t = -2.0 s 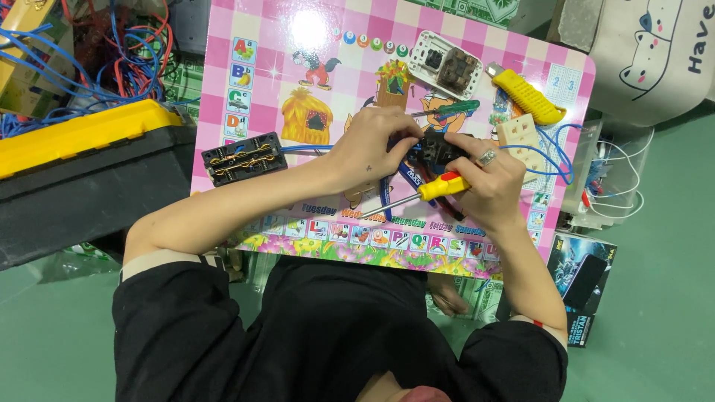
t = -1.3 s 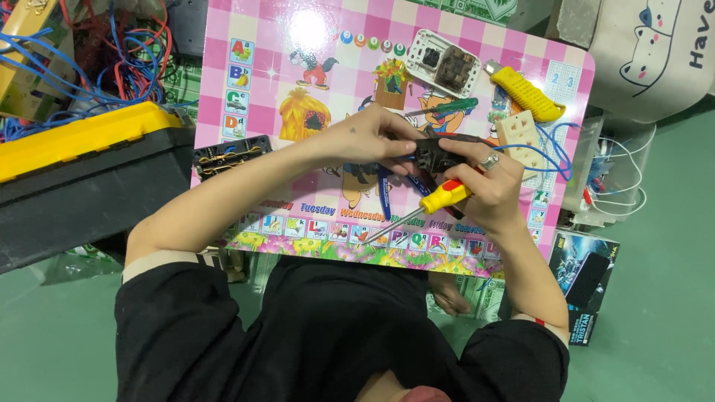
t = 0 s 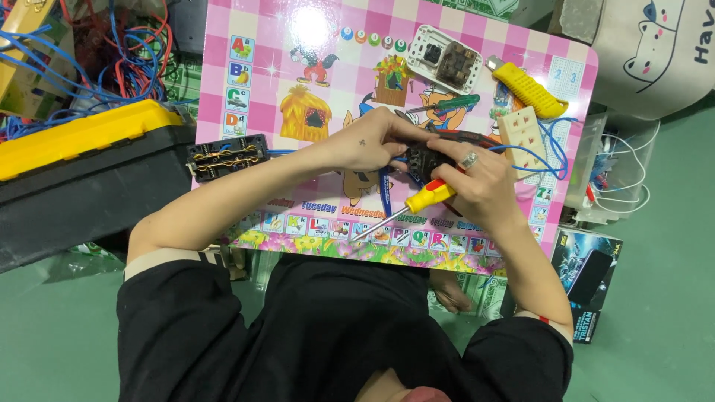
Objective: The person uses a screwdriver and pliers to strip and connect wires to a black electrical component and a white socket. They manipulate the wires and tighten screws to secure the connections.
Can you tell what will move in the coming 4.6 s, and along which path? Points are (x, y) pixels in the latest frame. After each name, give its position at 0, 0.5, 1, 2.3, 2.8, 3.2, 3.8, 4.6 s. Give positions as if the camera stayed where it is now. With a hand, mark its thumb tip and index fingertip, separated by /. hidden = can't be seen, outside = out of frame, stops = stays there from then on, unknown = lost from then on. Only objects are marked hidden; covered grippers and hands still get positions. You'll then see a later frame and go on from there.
yellow and red screwdriver: (420, 201) (524, 171) (553, 181) (542, 205) (514, 215) (477, 207) (470, 192) (475, 188)
small black circuit breaker: (425, 162) (431, 156) (431, 164) (419, 206) (415, 196) (415, 195) (411, 195) (417, 191)
left hand: (403, 148)/(438, 137) (403, 149)/(428, 144) (399, 151)/(416, 149) (385, 202)/(409, 181) (391, 197)/(391, 173) (393, 202)/(401, 172) (387, 180)/(389, 174) (397, 175)/(424, 167)
right hand: (428, 173)/(441, 174) (522, 197)/(548, 157) (589, 212)/(614, 173) (583, 221)/(585, 176) (493, 214)/(538, 201) (445, 207)/(485, 191) (437, 193)/(469, 170) (443, 201)/(521, 150)

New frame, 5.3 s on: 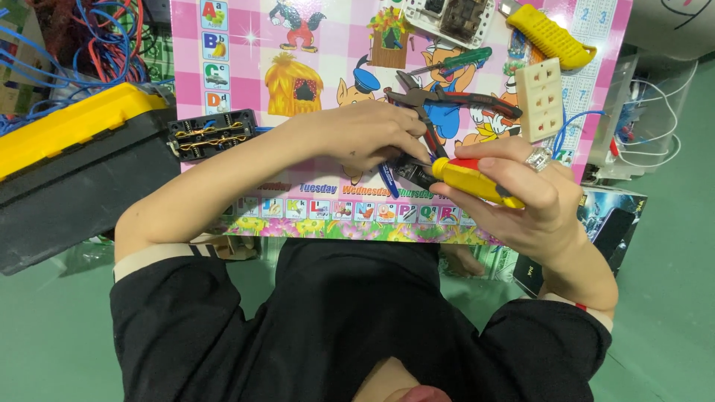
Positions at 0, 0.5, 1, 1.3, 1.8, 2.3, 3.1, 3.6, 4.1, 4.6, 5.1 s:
yellow and red screwdriver: (464, 178) (443, 175) (434, 172) (461, 173) (438, 173) (448, 180) (442, 180) (442, 172) (444, 179) (438, 175) (439, 169)
left hand: (389, 152)/(421, 160) (390, 153)/(418, 163) (388, 154)/(420, 167) (383, 157)/(408, 163) (387, 154)/(419, 166) (389, 157)/(413, 166) (389, 150)/(425, 164) (387, 150)/(417, 160) (387, 153)/(415, 162) (384, 153)/(414, 162) (386, 188)/(412, 170)
right hand: (438, 188)/(493, 165) (473, 182)/(477, 162) (501, 179)/(453, 151) (476, 231)/(444, 134) (451, 175)/(489, 161) (447, 174)/(493, 122) (511, 186)/(489, 140) (509, 169)/(481, 132) (462, 186)/(495, 174) (479, 189)/(484, 174) (485, 192)/(466, 172)

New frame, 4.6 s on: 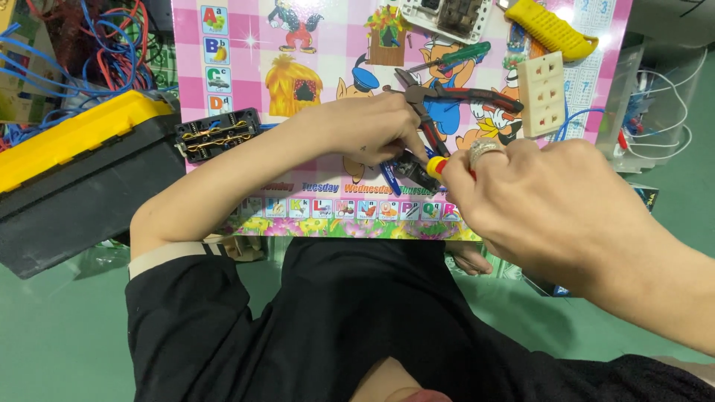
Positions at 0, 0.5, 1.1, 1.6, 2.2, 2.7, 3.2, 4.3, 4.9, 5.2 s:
yellow and red screwdriver: (438, 168) (435, 162) (429, 169) (468, 178) (502, 47) (465, 66) stops
small black circuit breaker: (416, 170) (410, 165) (410, 166) (419, 168) (438, 85) (436, 98) (433, 83) hidden (425, 111) (437, 101)
left hand: (390, 150)/(420, 158) (392, 185)/(418, 166) (408, 181)/(419, 155) (401, 186)/(417, 150) (418, 97)/(432, 72) (421, 102)/(430, 86) (420, 121)/(420, 77) (414, 134)/(451, 119) (378, 103)/(389, 88) (381, 81)/(394, 79)
right hand: (484, 182)/(489, 166) (491, 184)/(471, 164) (471, 186)/(482, 183) (495, 188)/(509, 186) (513, 67)/(531, 34) (438, 106)/(452, 76) (455, 93)/(457, 63) (446, 108)/(461, 70) (432, 133)/(457, 70) outside

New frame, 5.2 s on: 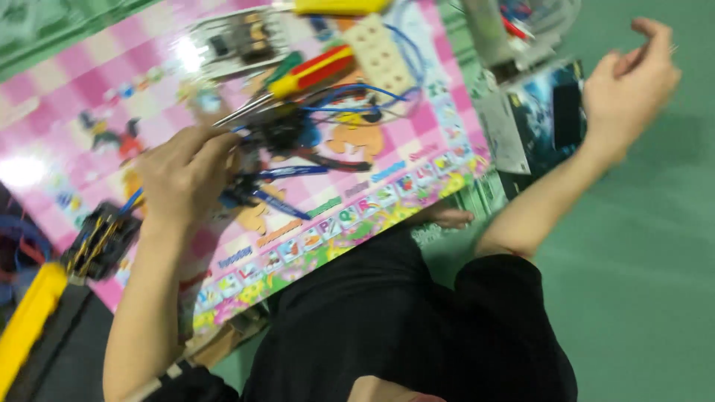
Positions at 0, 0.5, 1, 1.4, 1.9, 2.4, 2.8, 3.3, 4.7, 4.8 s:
small black circuit breaker: (279, 128) (279, 128) (279, 128) (279, 128) (294, 126) (322, 103) (333, 103) (348, 116) (292, 151) (290, 148)
black socket with copper strips: (103, 241) (103, 241) (103, 241) (103, 241) (79, 240) (45, 238) (16, 206) (86, 150) outside outside
blue wire leads: (374, 92) (374, 92) (374, 92) (374, 92) (321, 120) (382, 84) (403, 68) (378, 48) (360, 118) (365, 114)
left hand: (227, 144)/(232, 137) (243, 136)/(252, 132) (239, 143)/(244, 138) (249, 145)/(246, 134) (173, 212)/(130, 184) (95, 235)/(38, 196) (108, 197)/outside (136, 161)/(111, 82) (284, 159)/(278, 121) (286, 162)/(297, 138)
right hand: (619, 61)/(632, 25) (568, 157)/(583, 124) (565, 156)/(578, 125) (596, 77)/(606, 31) (339, 117)/(328, 91) (346, 117)/(318, 86) (352, 111)/(333, 82) (371, 125)/(357, 101) (301, 167)/(289, 131) (297, 163)/(290, 133)

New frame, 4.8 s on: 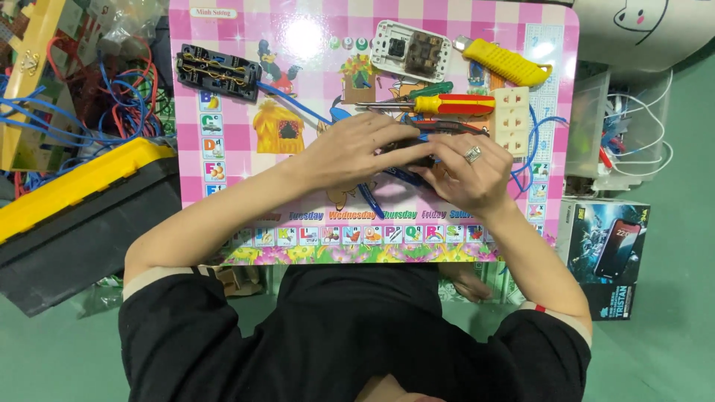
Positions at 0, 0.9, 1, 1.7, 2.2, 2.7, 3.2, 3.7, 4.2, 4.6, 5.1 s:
small black circuit breaker: (409, 150) (400, 140) (399, 141) (371, 94) (364, 112) (359, 114) (394, 139) (408, 152) (408, 152) (408, 152) (403, 141)
white open-backed socket: (410, 50) (410, 50) (410, 50) (410, 50) (410, 50) (410, 50) (410, 50) (409, 50) (400, 34) (386, 39) (386, 39)
blue wire leads: (530, 154) (447, 149) (444, 147) (504, 112) (492, 91) (492, 111) (521, 157) (517, 143) (514, 85) (520, 118) (518, 99)
left hand: (394, 159)/(433, 145) (384, 144)/(406, 107) (382, 142)/(407, 108) (344, 108)/(365, 73) (355, 124)/(366, 96) (355, 126)/(382, 99) (380, 152)/(409, 123) (386, 67)/(414, 24) (385, 65)/outside (472, 124)/(509, 63) (431, 110)/(451, 98)
right hand: (413, 165)/(425, 138) (436, 157)/(451, 131) (443, 148)/(444, 140) (564, 137)/(551, 116) (542, 107)/(534, 74) (520, 138)/(519, 132) (561, 176)/(568, 123) (573, 150)/(563, 135) (569, 75)/(569, 70) (560, 97)/(566, 96) (554, 158)/(567, 125)

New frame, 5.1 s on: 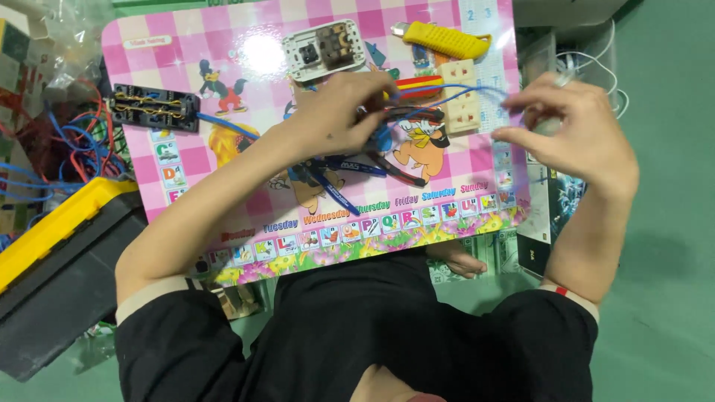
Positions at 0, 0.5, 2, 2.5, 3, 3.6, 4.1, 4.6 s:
small black circuit breaker: (353, 146) (350, 139) (355, 148) (353, 180) stops
blue wire leads: (458, 89) (442, 55) (435, 25) (485, 142) (481, 155) (491, 150) (467, 206) (492, 159)
left hand: (376, 112)/(391, 98) (358, 99)/(358, 88) (380, 105)/(384, 97) (416, 95)/(421, 77) (403, 104)/(401, 83) (415, 126)/(411, 130) (393, 123)/(384, 84) (421, 117)/(438, 91)
right hand: (500, 137)/(505, 105) (512, 144)/(503, 141) (464, 79)/(467, 66) (432, 91)/(435, 83) (419, 98)/(429, 89) (432, 108)/(451, 92) (416, 120)/(415, 116) (430, 103)/(430, 105)

